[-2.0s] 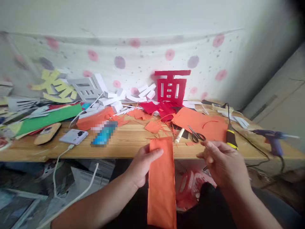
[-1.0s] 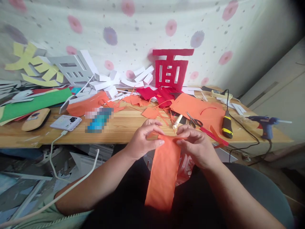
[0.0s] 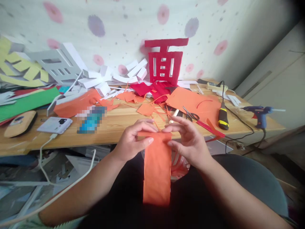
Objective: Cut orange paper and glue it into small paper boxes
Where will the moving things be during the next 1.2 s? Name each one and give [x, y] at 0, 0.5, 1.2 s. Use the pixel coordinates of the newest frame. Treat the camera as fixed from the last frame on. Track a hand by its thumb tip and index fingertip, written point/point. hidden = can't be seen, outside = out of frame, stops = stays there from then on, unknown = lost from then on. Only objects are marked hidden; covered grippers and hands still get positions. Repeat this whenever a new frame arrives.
long orange paper box: [157, 169] [162, 169] [163, 171]
small orange paper piece: [154, 135] [155, 140] [165, 141]
left hand: [154, 140]/[156, 135] [152, 144]/[156, 140] [161, 158]/[151, 125]
right hand: [168, 143]/[172, 118] [176, 149]/[190, 117] [170, 148]/[167, 140]

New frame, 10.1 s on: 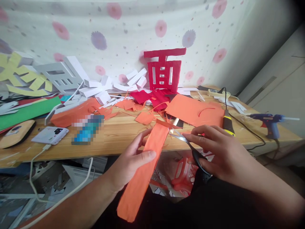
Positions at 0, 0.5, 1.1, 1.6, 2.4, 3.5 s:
long orange paper box: [143, 172] [146, 175] [146, 176] [145, 177] [144, 180] [146, 182]
small orange paper piece: [165, 125] [182, 130] [178, 131] [178, 131] [178, 132] [186, 133]
left hand: [157, 149]/[155, 131] [163, 154]/[161, 133] [164, 155]/[163, 134] [162, 156]/[161, 133] [162, 159]/[163, 136] [166, 162]/[166, 138]
right hand: [198, 152]/[184, 138] [199, 149]/[191, 145] [198, 147]/[187, 141] [197, 148]/[186, 140] [200, 151]/[185, 141] [201, 152]/[189, 144]

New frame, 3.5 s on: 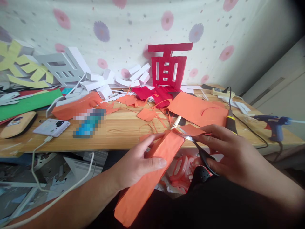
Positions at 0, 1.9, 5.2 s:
long orange paper box: [148, 178] [138, 171] [146, 175]
black-handled scissors: [200, 149] [179, 127] hidden
left hand: [169, 159]/[170, 135] [133, 151]/[163, 165] [138, 162]/[165, 150]
right hand: [205, 150]/[193, 142] [182, 126]/[180, 126] [171, 153]/[170, 139]

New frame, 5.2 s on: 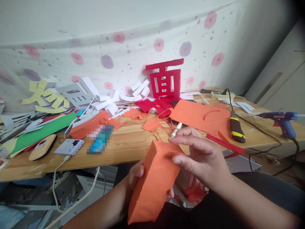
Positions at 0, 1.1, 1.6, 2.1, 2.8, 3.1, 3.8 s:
long orange paper box: [155, 183] [139, 158] [144, 152] [151, 156] [130, 154] [112, 136] [114, 130]
left hand: [146, 170]/[171, 158] [131, 138]/[146, 140] [132, 133]/[149, 134] [140, 145]/[136, 131] [143, 162]/[136, 151] [122, 139]/[111, 131] [123, 133]/[110, 128]
right hand: [172, 159]/[169, 147] [178, 160]/[184, 163] [159, 179]/[157, 154] [176, 170]/[162, 167] [203, 146]/[201, 135] [209, 139]/[212, 135] [210, 140]/[215, 137]

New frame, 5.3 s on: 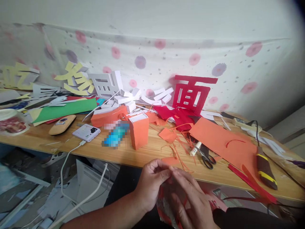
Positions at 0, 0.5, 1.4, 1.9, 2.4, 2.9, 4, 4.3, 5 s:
left hand: [173, 170]/[169, 171] [175, 161]/[172, 163] [216, 178]/[223, 180] [205, 170]/[213, 177] [191, 167]/[196, 178] [191, 163]/[195, 166] [202, 176]/[211, 183] [197, 174]/[203, 185] [206, 183]/[210, 185]
right hand: [176, 193]/[171, 172] [176, 193]/[179, 161] [287, 216]/[227, 177] [283, 209]/[219, 174] [264, 207]/[208, 173] [281, 216]/[210, 180] outside/[215, 183] outside/[212, 185] [274, 204]/[236, 190]

